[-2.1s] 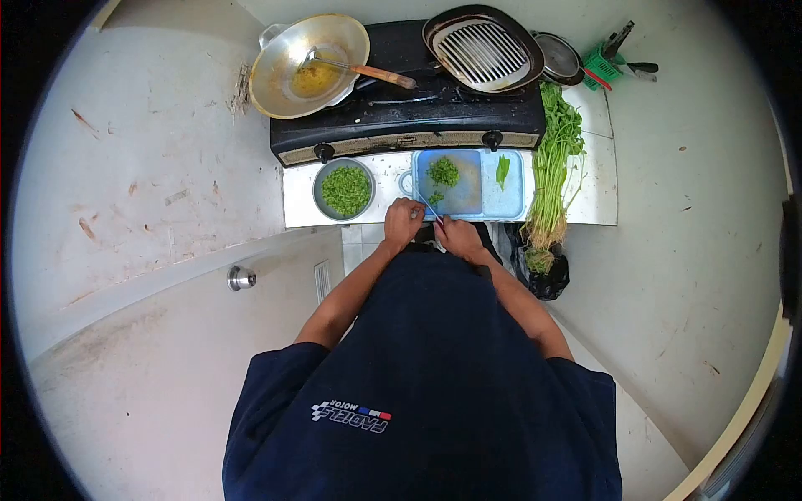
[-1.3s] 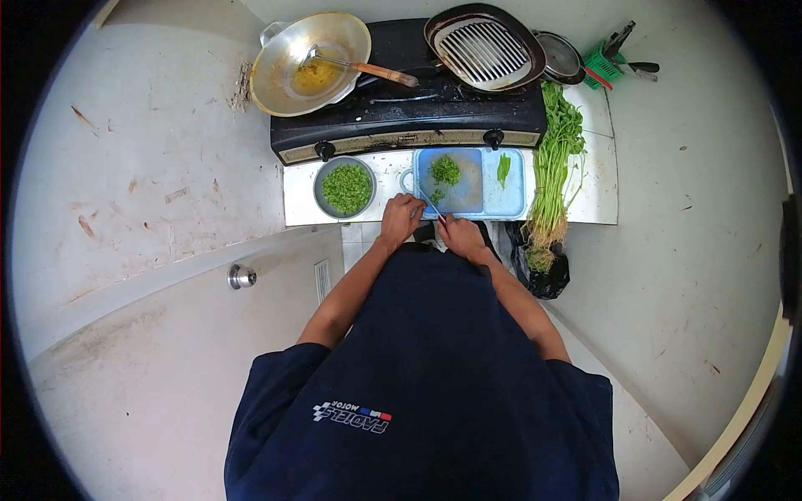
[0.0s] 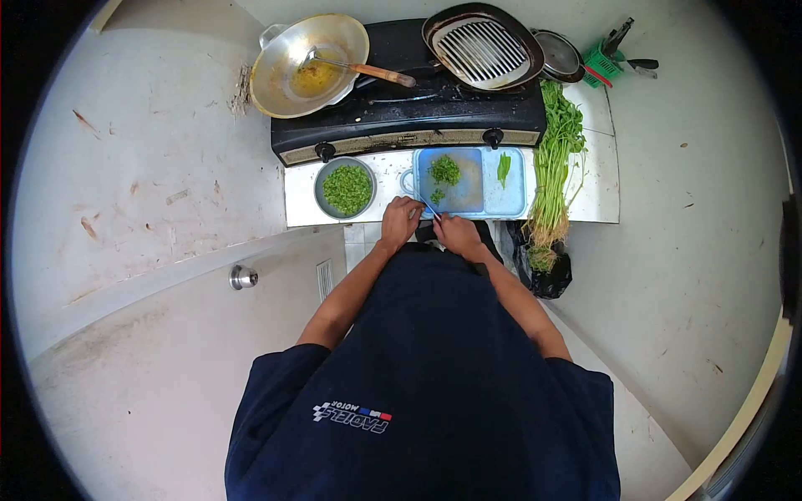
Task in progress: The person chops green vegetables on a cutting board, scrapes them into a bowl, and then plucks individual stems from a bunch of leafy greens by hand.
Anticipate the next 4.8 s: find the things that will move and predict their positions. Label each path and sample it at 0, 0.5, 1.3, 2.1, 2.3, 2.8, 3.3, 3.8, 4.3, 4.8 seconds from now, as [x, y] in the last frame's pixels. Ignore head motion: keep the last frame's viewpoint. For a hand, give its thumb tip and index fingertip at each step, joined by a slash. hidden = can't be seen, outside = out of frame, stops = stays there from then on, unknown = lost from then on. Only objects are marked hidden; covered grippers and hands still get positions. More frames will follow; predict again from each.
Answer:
kitchen knife with red handle: [431, 208] [450, 195] [439, 203] [445, 206] stops
left hand: [420, 210]/[422, 207] [426, 204]/[428, 201] [418, 205]/[427, 199] [429, 199]/[419, 187] [430, 199]/[417, 187] [432, 199]/[414, 190] [430, 199]/[414, 192] stops
right hand: [435, 223]/[446, 223] [459, 212]/[468, 210] [446, 221]/[457, 221] [451, 223]/[463, 223] [450, 223]/[463, 223] [455, 218]/[467, 219] stops

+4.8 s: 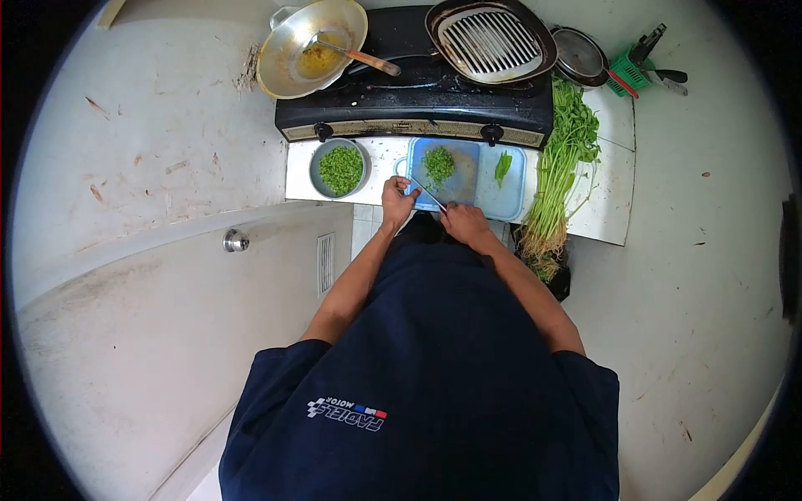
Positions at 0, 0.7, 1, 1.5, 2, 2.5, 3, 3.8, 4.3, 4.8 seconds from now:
kitchen knife with red handle: [434, 198] [432, 200] [430, 197] [432, 197] [431, 196] [429, 199] [431, 200] [449, 178] [451, 190] [444, 175]
left hand: [419, 191]/[407, 184] [418, 191]/[407, 184] [419, 191]/[408, 184] [419, 191]/[407, 184] [419, 191]/[407, 183] [417, 192]/[406, 183] [413, 192]/[406, 185] [427, 189]/[434, 161] [416, 193]/[419, 165] [406, 205]/[407, 181]
right hand: [442, 215]/[454, 214] [443, 216]/[452, 216] [440, 213]/[449, 213] [439, 212]/[450, 212] [441, 212]/[450, 212] [439, 216]/[450, 216] [442, 215]/[452, 214] [459, 192]/[470, 185] [468, 202]/[477, 192] [459, 183]/[469, 174]

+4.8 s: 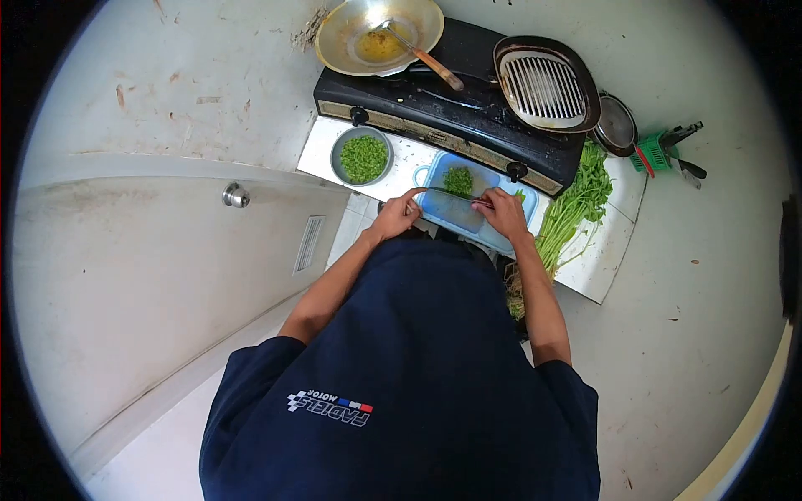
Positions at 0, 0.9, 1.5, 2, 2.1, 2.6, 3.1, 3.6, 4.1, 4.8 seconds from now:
kitchen knife with red handle: [462, 195] [460, 198] [459, 194] [456, 194] [454, 196] [457, 200] [507, 247] [522, 275] [525, 266] [526, 267]
left hand: [420, 212]/[427, 190] [429, 198]/[458, 179] [427, 187]/[453, 156] [421, 205]/[455, 178] [425, 200]/[454, 169] [428, 201]/[455, 172] [481, 204]/[492, 204] [506, 213]/[516, 215] [509, 207]/[517, 210] [515, 208]/[518, 209]
right hand: [475, 207]/[485, 201] [462, 209]/[477, 207] [455, 201]/[464, 208] [452, 208]/[439, 210] [449, 210]/[436, 213] [452, 215]/[439, 218] [499, 262]/[487, 262] [512, 287]/[501, 285] [516, 280]/[505, 279] [518, 282]/[506, 281]

